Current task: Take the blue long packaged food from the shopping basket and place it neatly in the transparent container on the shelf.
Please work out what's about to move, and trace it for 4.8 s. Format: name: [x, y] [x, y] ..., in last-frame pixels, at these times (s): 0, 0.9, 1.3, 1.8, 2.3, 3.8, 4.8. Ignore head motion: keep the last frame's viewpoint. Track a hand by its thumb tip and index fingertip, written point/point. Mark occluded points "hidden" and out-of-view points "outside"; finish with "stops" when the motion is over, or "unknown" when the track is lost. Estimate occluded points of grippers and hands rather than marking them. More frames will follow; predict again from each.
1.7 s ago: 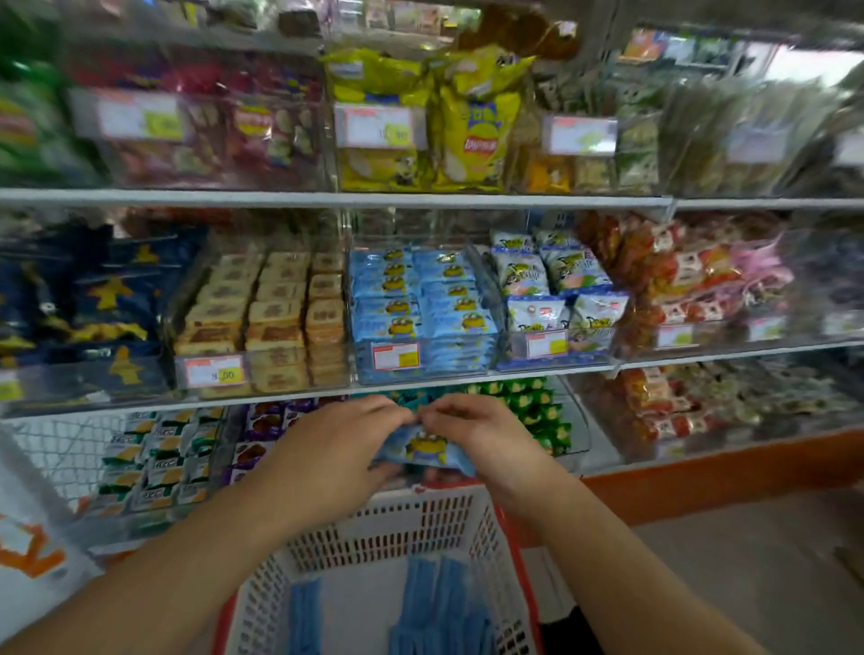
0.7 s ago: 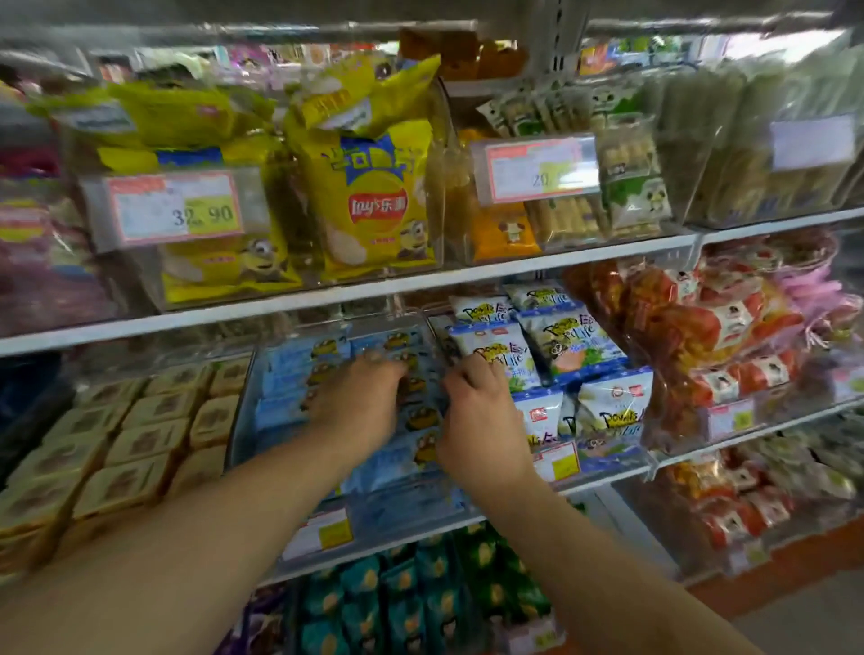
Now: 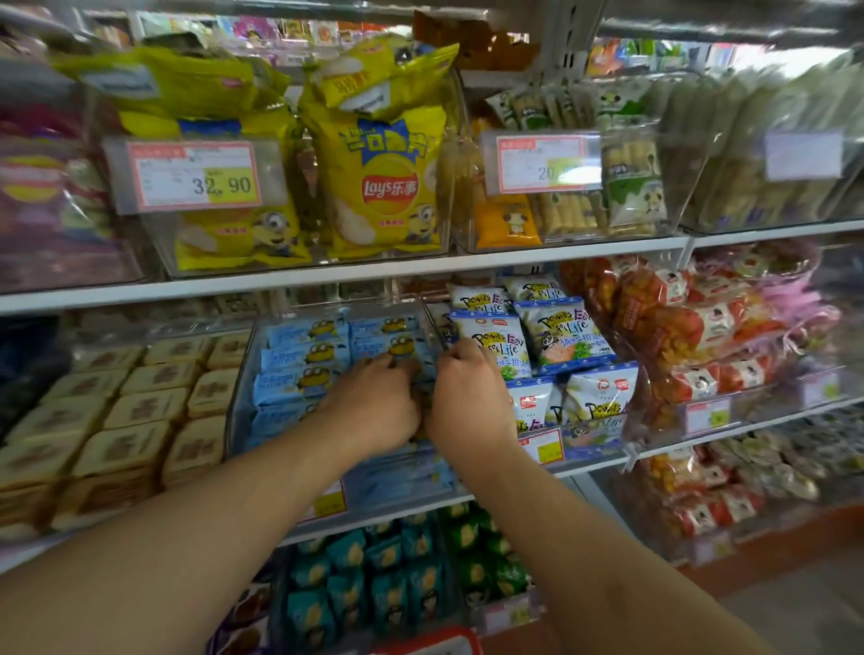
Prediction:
blue Minion snack packet: [412, 385] [396, 372] stops
blue Minion snack packet: hidden outside outside outside outside [332, 409] [292, 410]
left hand: [419, 389]/[416, 370] outside outside outside outside [305, 431]/[319, 404] [261, 548]/[275, 504]
right hand: [449, 396]/[440, 377] outside outside outside outside [351, 402]/[341, 366] [352, 517]/[345, 515]

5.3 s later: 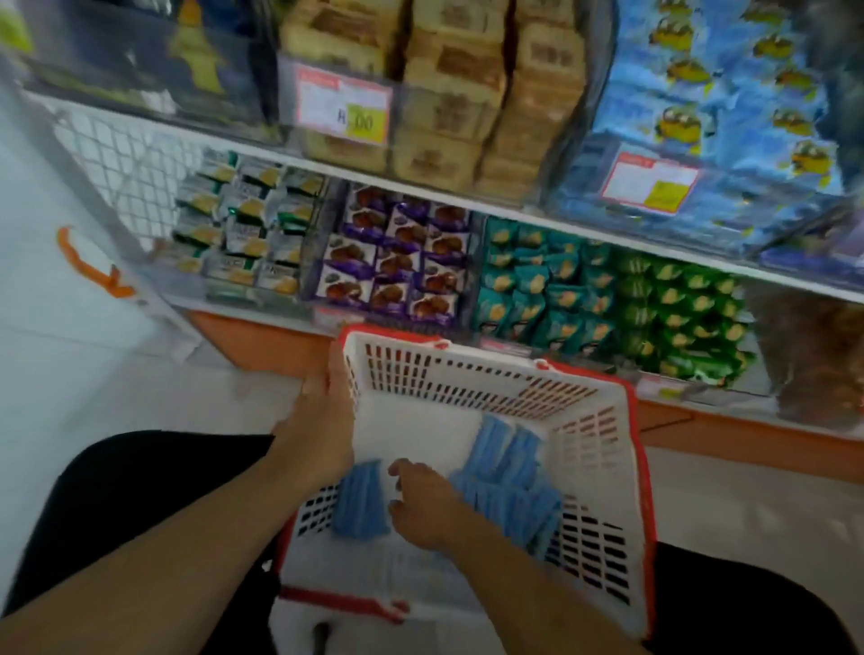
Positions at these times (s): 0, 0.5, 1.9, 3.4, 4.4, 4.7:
blue Minion snack packet: [373, 498] [357, 499] outside [852, 106] [831, 125] [806, 104]
left hand: [362, 425]/[335, 344] [335, 423]/[332, 375] [863, 492]/[826, 432] [857, 96]/outside [857, 130]/[842, 88] outside
right hand: [394, 501]/[393, 475] [350, 490]/[350, 493] outside outside outside outside

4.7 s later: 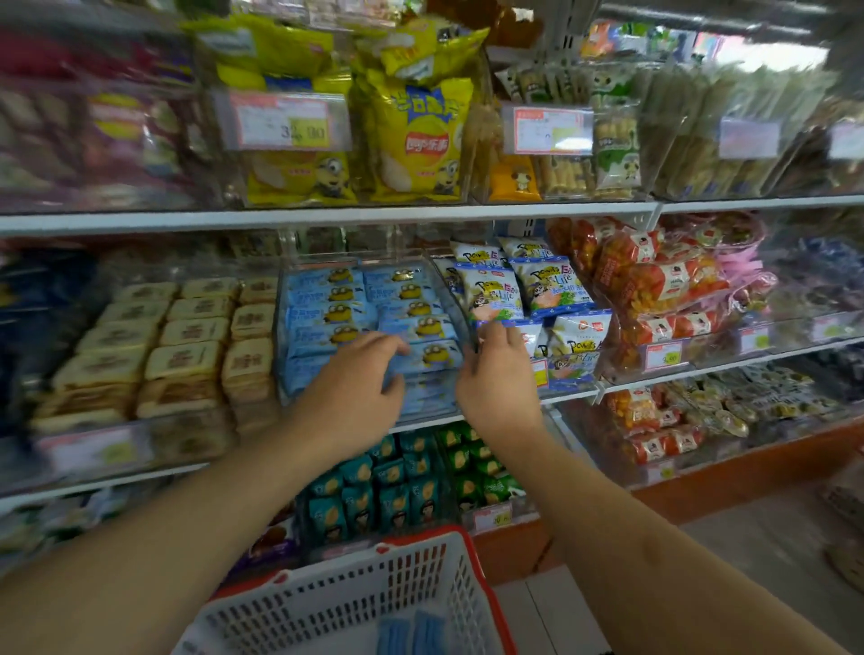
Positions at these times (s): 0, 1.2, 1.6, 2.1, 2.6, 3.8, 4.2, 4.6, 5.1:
blue Minion snack packet: hidden outside outside [272, 644] [333, 520] [421, 358] stops
blue Minion snack packet: hidden hidden hidden hidden hidden hidden hidden outside [420, 645]
left hand: [405, 368]/[414, 343] outside outside outside [333, 533]/[306, 519] [313, 378]/[344, 344] [328, 412]/[341, 362] outside/[199, 602] outside/[159, 609]
right hand: [469, 355]/[478, 337] outside outside outside/[273, 628] [330, 570]/[339, 559] [473, 353]/[476, 337] [473, 397]/[476, 370] outside/[439, 640] outside

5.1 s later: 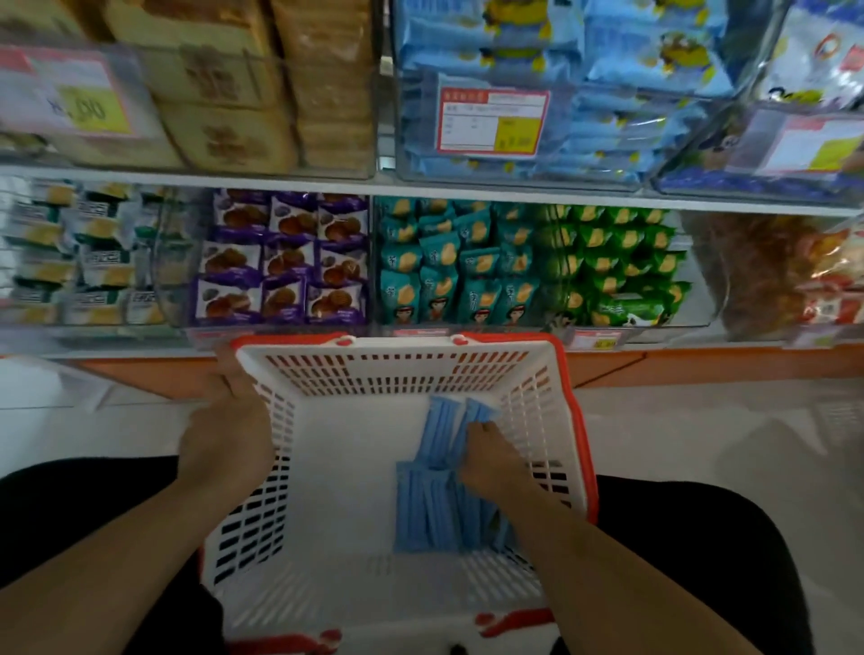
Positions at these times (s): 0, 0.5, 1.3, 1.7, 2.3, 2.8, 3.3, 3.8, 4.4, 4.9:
blue Minion snack packet: [475, 429] [482, 431] [518, 624] [509, 520] [622, 256] outside outside outside outside outside
blue Minion snack packet: hidden hidden hidden hidden hidden hidden hidden hidden [363, 576] [375, 510]
left hand: [262, 429]/[216, 347] [286, 427]/[211, 344] outside [627, 651]/[600, 525] [671, 304]/[713, 153] outside outside outside [342, 408]/[370, 352] [322, 483]/[324, 455]
right hand: [464, 458]/[467, 437] [511, 437]/[506, 428] [669, 537]/[675, 481] outside [670, 284]/[674, 163] outside outside outside [458, 447]/[440, 440] [382, 515]/[391, 505]

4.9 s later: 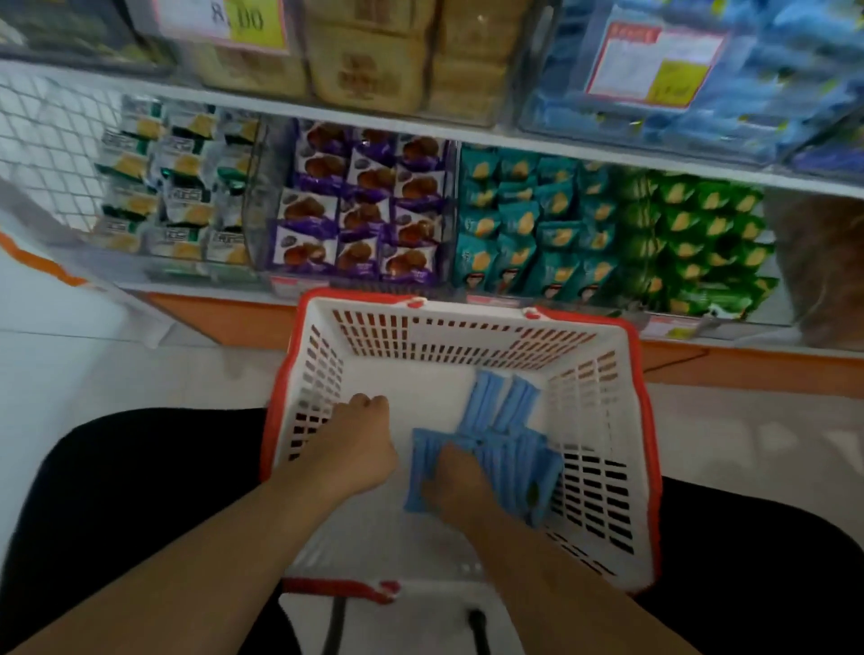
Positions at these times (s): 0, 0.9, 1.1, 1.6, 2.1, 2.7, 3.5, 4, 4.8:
blue Minion snack packet: [424, 471] [570, 392] [681, 433] outside outside outside outside stops
blue Minion snack packet: hidden hidden hidden hidden hidden hidden hidden [474, 514] [459, 466]
left hand: [383, 438]/[383, 412] [498, 390]/[511, 385] [572, 440]/[579, 391] outside outside outside outside [326, 383]/[318, 300] [297, 391]/[290, 358]
right hand: [429, 477]/[437, 468] [558, 406]/[553, 352] [655, 395]/[657, 351] outside outside outside outside [545, 437]/[543, 431] [451, 460]/[473, 437]

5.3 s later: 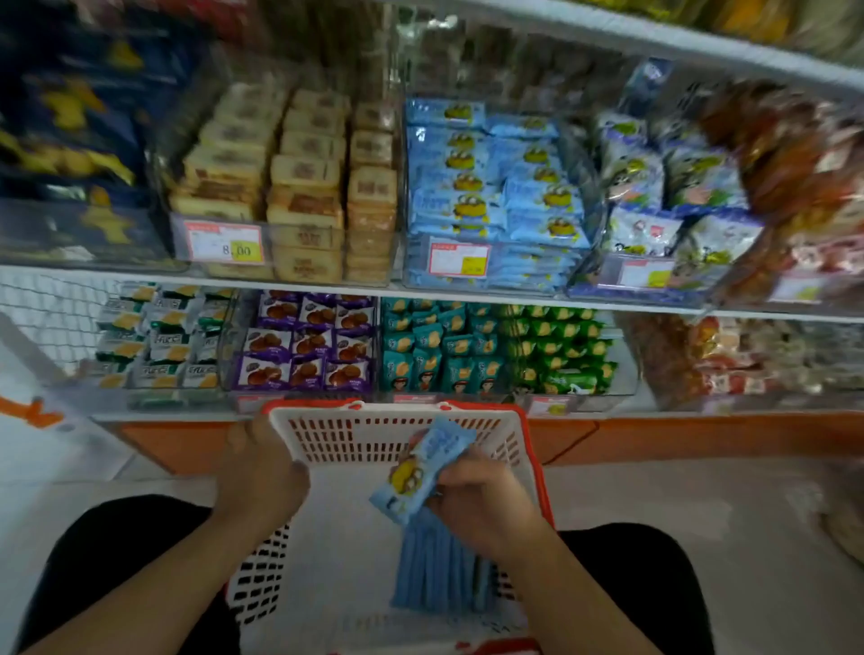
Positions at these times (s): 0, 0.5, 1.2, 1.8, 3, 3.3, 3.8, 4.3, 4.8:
blue Minion snack packet: [423, 470] [538, 427] [560, 219] [462, 127] [448, 138] stops
blue Minion snack packet: hidden hidden hidden hidden [423, 500] [423, 500] [429, 490] [438, 450] [513, 470]
left hand: [300, 455]/[279, 431] [495, 367]/[486, 368] [538, 243]/[554, 199] [459, 141]/[465, 124] [294, 458]/[291, 407] [266, 489]/[255, 473] [264, 497]/[254, 469] [274, 494]/[259, 487] [488, 477]/[535, 421]
right hand: [431, 478]/[409, 447] [535, 372]/[474, 401] [550, 234]/[564, 195] [604, 212]/[602, 183] [487, 468]/[485, 445] [436, 519]/[444, 503] [411, 502]/[441, 477] [439, 468]/[424, 437] [523, 434]/[487, 456]

